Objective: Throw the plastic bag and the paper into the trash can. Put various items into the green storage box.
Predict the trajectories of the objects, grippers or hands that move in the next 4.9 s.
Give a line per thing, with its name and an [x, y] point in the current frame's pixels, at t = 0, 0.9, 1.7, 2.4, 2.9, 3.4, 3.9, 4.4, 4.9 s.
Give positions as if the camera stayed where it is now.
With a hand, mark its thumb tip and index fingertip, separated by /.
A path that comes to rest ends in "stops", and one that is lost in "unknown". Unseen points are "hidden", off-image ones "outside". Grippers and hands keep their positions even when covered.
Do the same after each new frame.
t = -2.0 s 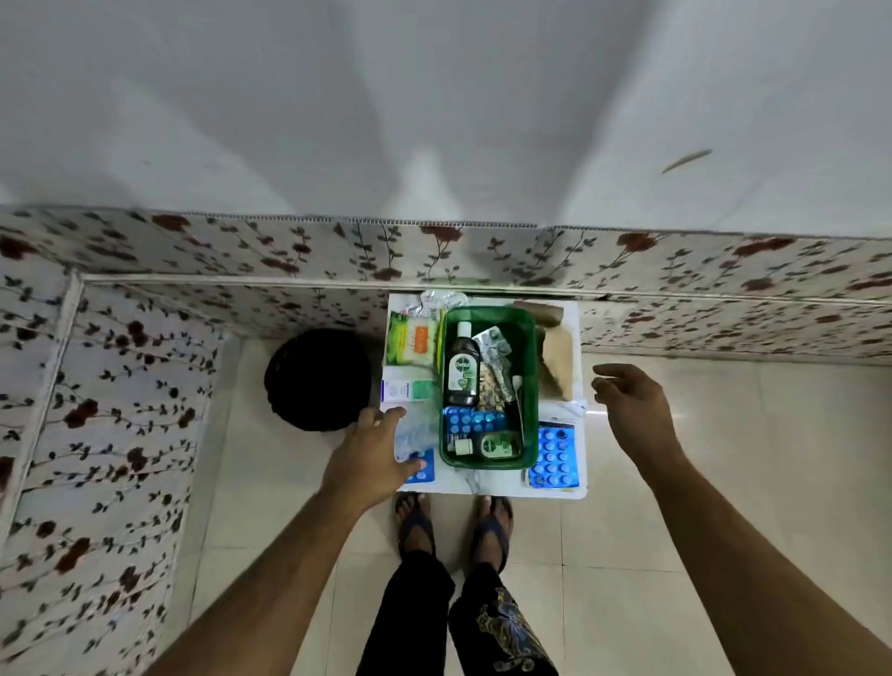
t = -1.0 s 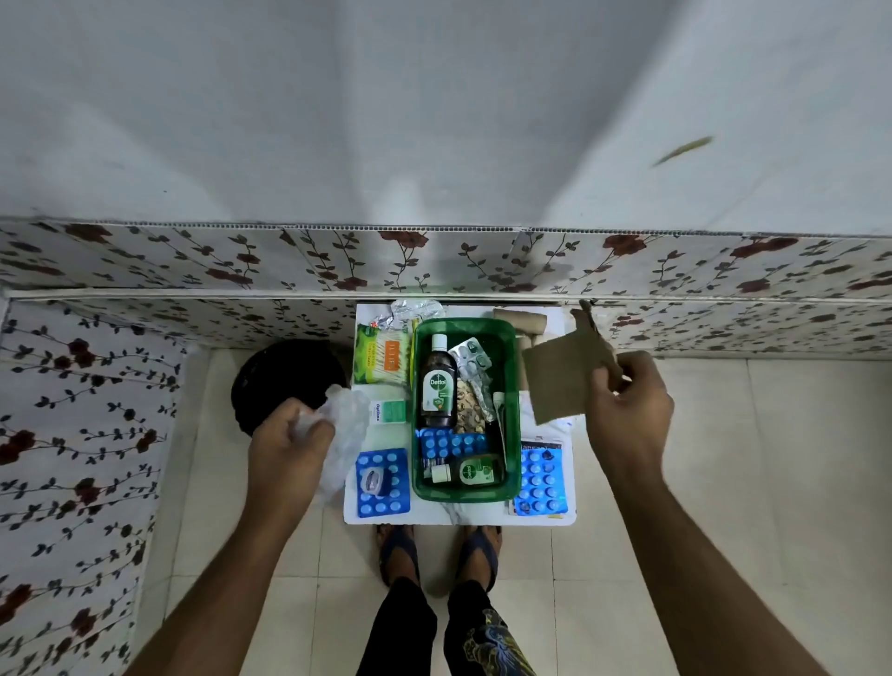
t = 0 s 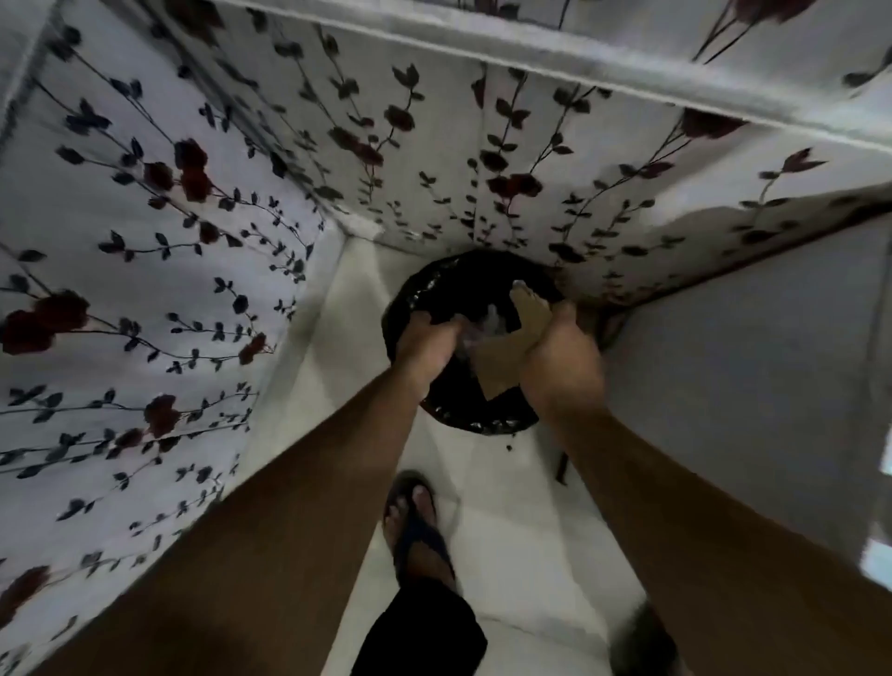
torn brown paper: [507, 348] [468, 345] stops
small blue-lidded jar: [699, 603] [699, 603] [699, 603] [699, 603] [699, 603] [699, 603] [714, 594] [805, 594] outside
left hand: [461, 319]/[442, 323] [636, 448]/[668, 430] outside outside outside outside outside outside outside
right hand: [543, 336]/[548, 316] outside outside outside outside outside outside outside outside

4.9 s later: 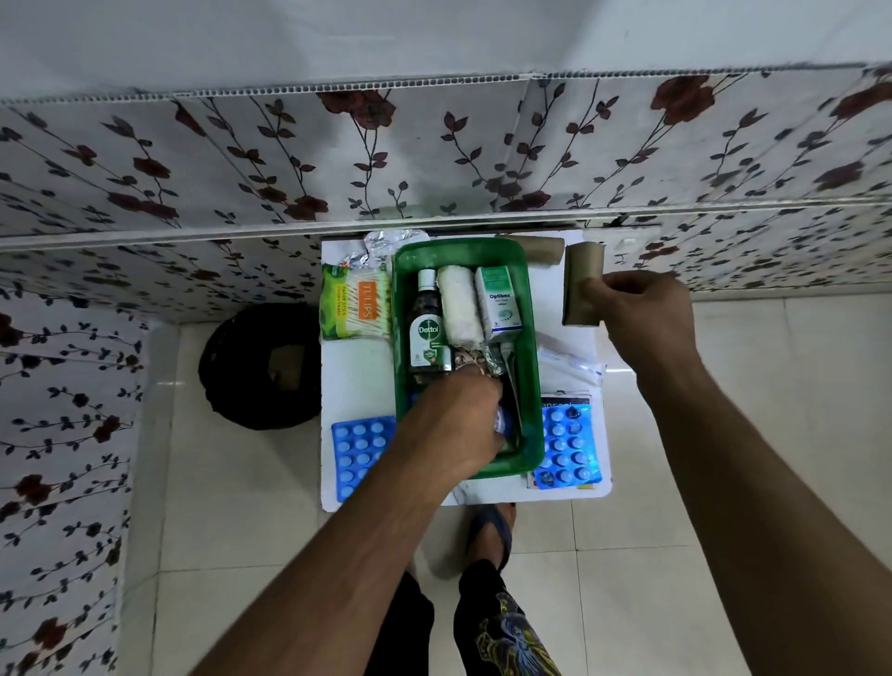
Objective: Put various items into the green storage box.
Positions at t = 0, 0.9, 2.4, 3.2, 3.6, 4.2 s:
small blue-lidded jar: [498, 421] hidden [506, 445] stops
brown bandage roll: [583, 283] [429, 421] [477, 418] stops
blue pill blister pack: [362, 454] [374, 460] [461, 324] [452, 308] stops
white ointment tube: [569, 362] [569, 362] [574, 326] [450, 375] [426, 412] [426, 412]
green and yellow cotton swab packet: [357, 301] [357, 301] [357, 301] [357, 301] [357, 301] [376, 310]
left hand: [496, 436]/[493, 414] [363, 449]/[353, 416] [447, 321]/[443, 286] [353, 346]/[366, 333] [343, 365]/[351, 346] [366, 344]/[362, 274]
right hand: [585, 282]/[586, 290] [420, 414]/[433, 389] [565, 322]/[582, 299] [437, 387]/[455, 359] [455, 381]/[451, 366] [545, 270]/[545, 234]

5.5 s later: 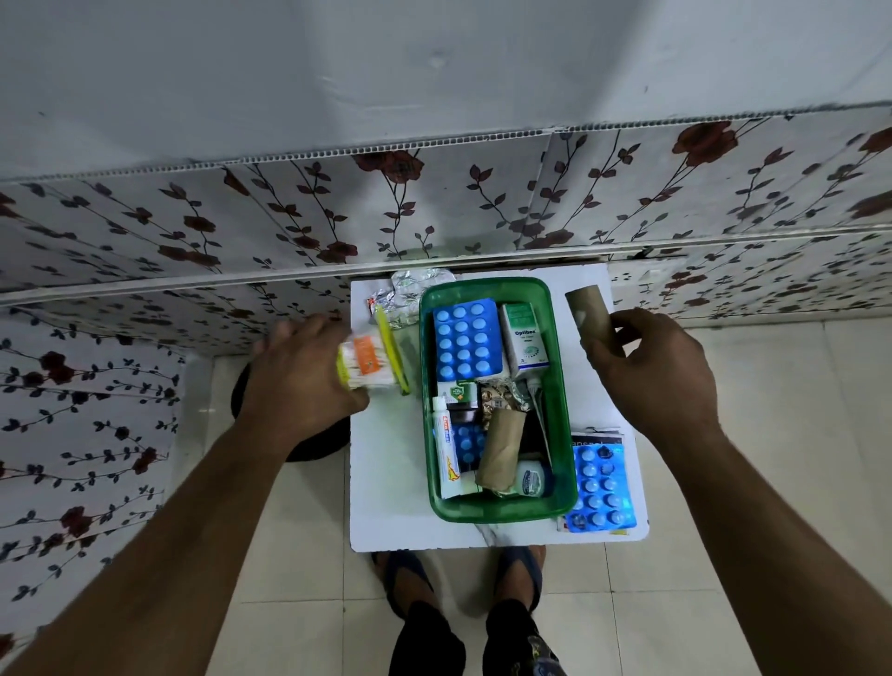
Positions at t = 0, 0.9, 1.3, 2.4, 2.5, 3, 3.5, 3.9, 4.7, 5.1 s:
green and yellow cotton swab packet: [367, 357] [489, 330] [489, 337] [486, 354] stops
brown bandage roll: [594, 322] [605, 333] [551, 363] [500, 414] stops
silver foil pill strip: [413, 291] [413, 291] [413, 291] [413, 291] [401, 292] [402, 295] [378, 320] [497, 315] [508, 318] [508, 318]
blue pill blister pack: [599, 486] [599, 486] [599, 486] [599, 486] [599, 486] [601, 482] [605, 474] [640, 426] [482, 449] [476, 452]
Hansaplast plaster packet: hidden hidden hidden hidden hidden hidden [596, 510] [596, 510] [596, 510] [600, 492]
left hand: [364, 400]/[347, 341] [485, 369]/[475, 291] [454, 317]/[457, 288] [397, 336]/[376, 308] [408, 320]/[374, 291] [392, 311]/[371, 304] [344, 328]/[339, 304] [461, 300]/[456, 281] [380, 358]/[383, 332] [378, 381]/[387, 355]
right hand: [591, 322]/[603, 325] [603, 344]/[610, 335] [557, 397]/[554, 360] [588, 375]/[581, 359] [599, 391]/[592, 369] [595, 465]/[590, 428] [615, 458]/[610, 444] [655, 403]/[654, 395] [483, 414]/[472, 398] [482, 414]/[480, 401]

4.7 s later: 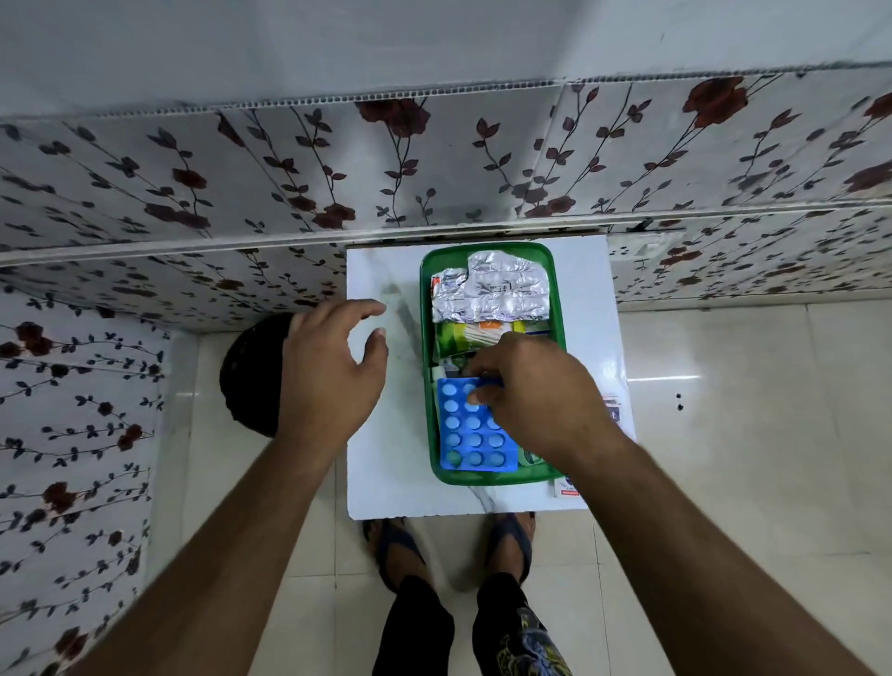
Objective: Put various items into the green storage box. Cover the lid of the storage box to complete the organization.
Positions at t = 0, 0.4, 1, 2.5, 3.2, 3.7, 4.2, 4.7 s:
Hansaplast plaster packet: [592, 449] [592, 447] [593, 445] [501, 320] [484, 335] [468, 325] stops
Hansaplast plaster packet: hidden hidden hidden [584, 445] [537, 401] [485, 420] stops
green plastic storage box: [495, 364] [495, 364] [495, 364] [495, 364] [495, 364] [495, 364] [500, 357] [534, 380]
green lid with yellow label: hidden hidden hidden hidden hidden hidden [420, 372] [376, 359]
left hand: [376, 333]/[379, 308] [374, 357]/[382, 332] [462, 337]/[483, 325] [485, 338]/[457, 284] [442, 325]/[435, 284] [391, 360]/[395, 339] [419, 382]/[421, 386] [372, 345]/[349, 372]
right hand: [477, 387]/[466, 373] [476, 388]/[475, 375] [586, 424]/[620, 396] [583, 444]/[635, 404] [563, 378]/[570, 363] [549, 374]/[566, 347] [586, 370]/[586, 394] [607, 395]/[603, 417]

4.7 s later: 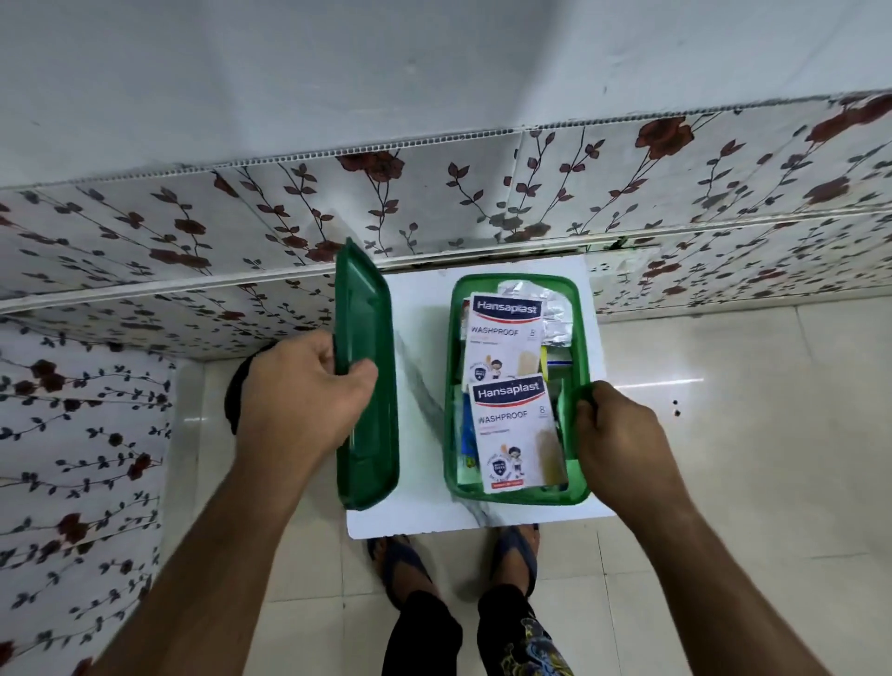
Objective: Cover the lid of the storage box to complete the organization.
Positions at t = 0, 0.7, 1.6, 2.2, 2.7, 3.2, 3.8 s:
green plastic storage box: [519, 389] [474, 380] [474, 380] [474, 392] [473, 385] [468, 380] [474, 392]
green lid with yellow label: [365, 374] [445, 378] [471, 381] [475, 395] [474, 386] [469, 378] [474, 390]
left hand: [361, 361]/[339, 387] [513, 384]/[472, 368] [427, 294]/[405, 269] [433, 268]/[447, 295] [423, 277]/[420, 276] [435, 395]/[433, 385] [440, 472]/[437, 449]
right hand: [590, 401]/[587, 422] [566, 393]/[549, 380] [545, 311]/[547, 297] [537, 278]/[508, 295] [539, 294]/[528, 296] [514, 379]/[514, 359] [512, 464]/[518, 423]

